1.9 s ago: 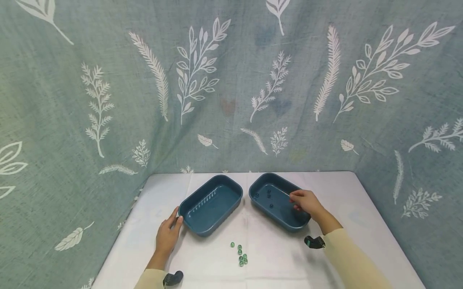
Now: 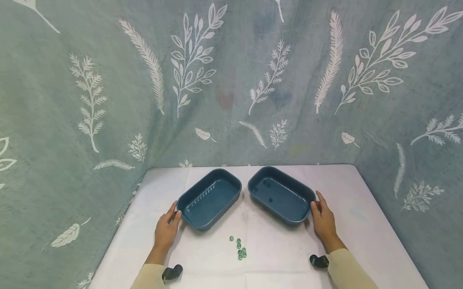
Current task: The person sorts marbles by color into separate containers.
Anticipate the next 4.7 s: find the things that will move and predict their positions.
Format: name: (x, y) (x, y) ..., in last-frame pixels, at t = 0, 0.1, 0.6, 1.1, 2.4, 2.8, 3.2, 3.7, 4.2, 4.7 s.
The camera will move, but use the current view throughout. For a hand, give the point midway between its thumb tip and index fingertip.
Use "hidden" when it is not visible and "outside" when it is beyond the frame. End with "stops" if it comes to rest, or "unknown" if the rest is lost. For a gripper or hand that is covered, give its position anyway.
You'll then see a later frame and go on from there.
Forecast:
left hand: (170, 206) (169, 206) (170, 205) (169, 206) (208, 233) (218, 234) (221, 235) (223, 235) (225, 238) (222, 234)

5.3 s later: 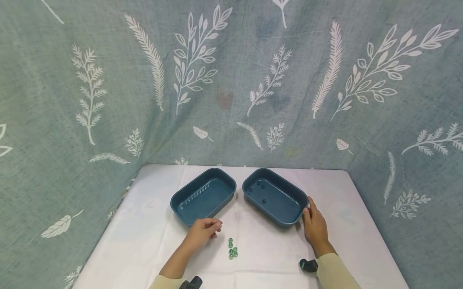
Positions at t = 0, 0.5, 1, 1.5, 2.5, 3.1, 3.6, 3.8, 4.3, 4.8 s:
green glass marble: (219, 225) (215, 212) (211, 193) (216, 184) (221, 188) (223, 190) stops
left hand: (213, 224) (209, 212) (204, 193) (209, 183) (215, 186) (216, 188) (216, 188) (216, 186) (217, 185) (223, 196)

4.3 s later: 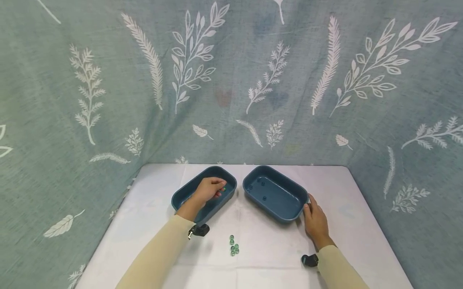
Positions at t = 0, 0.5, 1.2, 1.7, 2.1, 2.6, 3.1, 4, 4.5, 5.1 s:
green glass marble: (231, 237) (231, 237) (231, 237) (231, 237) (231, 237) (232, 236) (232, 236) (229, 231) (229, 225) (226, 213)
left hand: (217, 183) (223, 194) (222, 217) (224, 229) (225, 233) (227, 236) (225, 236) (223, 230) (222, 225) (220, 214)

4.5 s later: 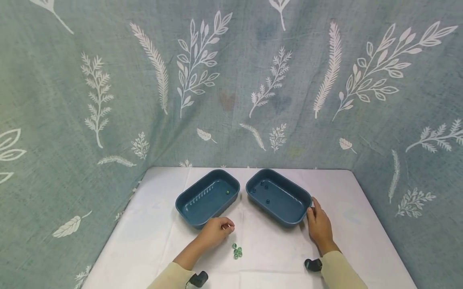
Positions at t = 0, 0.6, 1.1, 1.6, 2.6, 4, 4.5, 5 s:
green glass marble: (232, 227) (230, 215) (221, 200) (220, 195) (219, 189) (223, 192) hidden hidden
left hand: (226, 227) (223, 216) (214, 200) (213, 195) (211, 188) (216, 191) (212, 187) (216, 192)

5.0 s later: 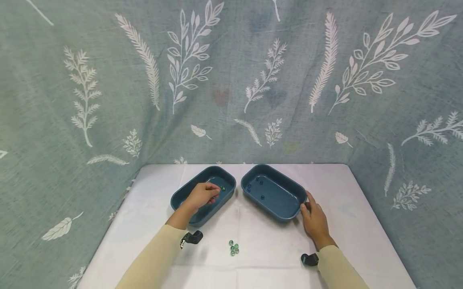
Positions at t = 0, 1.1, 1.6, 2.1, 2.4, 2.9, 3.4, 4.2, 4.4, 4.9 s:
green glass marble: (231, 242) (231, 242) (231, 242) (233, 242) (232, 241) (231, 239) (230, 232) (219, 195) (218, 192) (217, 188)
left hand: (211, 190) (224, 227) (225, 236) (226, 240) (226, 241) (224, 238) (222, 230) (211, 193) (209, 190) (209, 187)

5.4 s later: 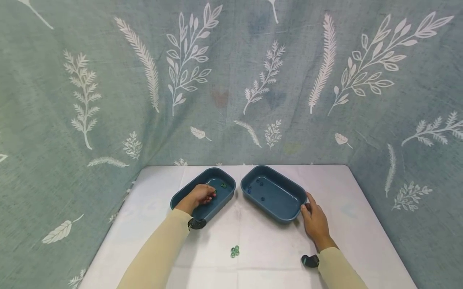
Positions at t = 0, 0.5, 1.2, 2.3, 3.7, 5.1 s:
left hand: (207, 190) (206, 190) (205, 188) (226, 216) (225, 243) (227, 249)

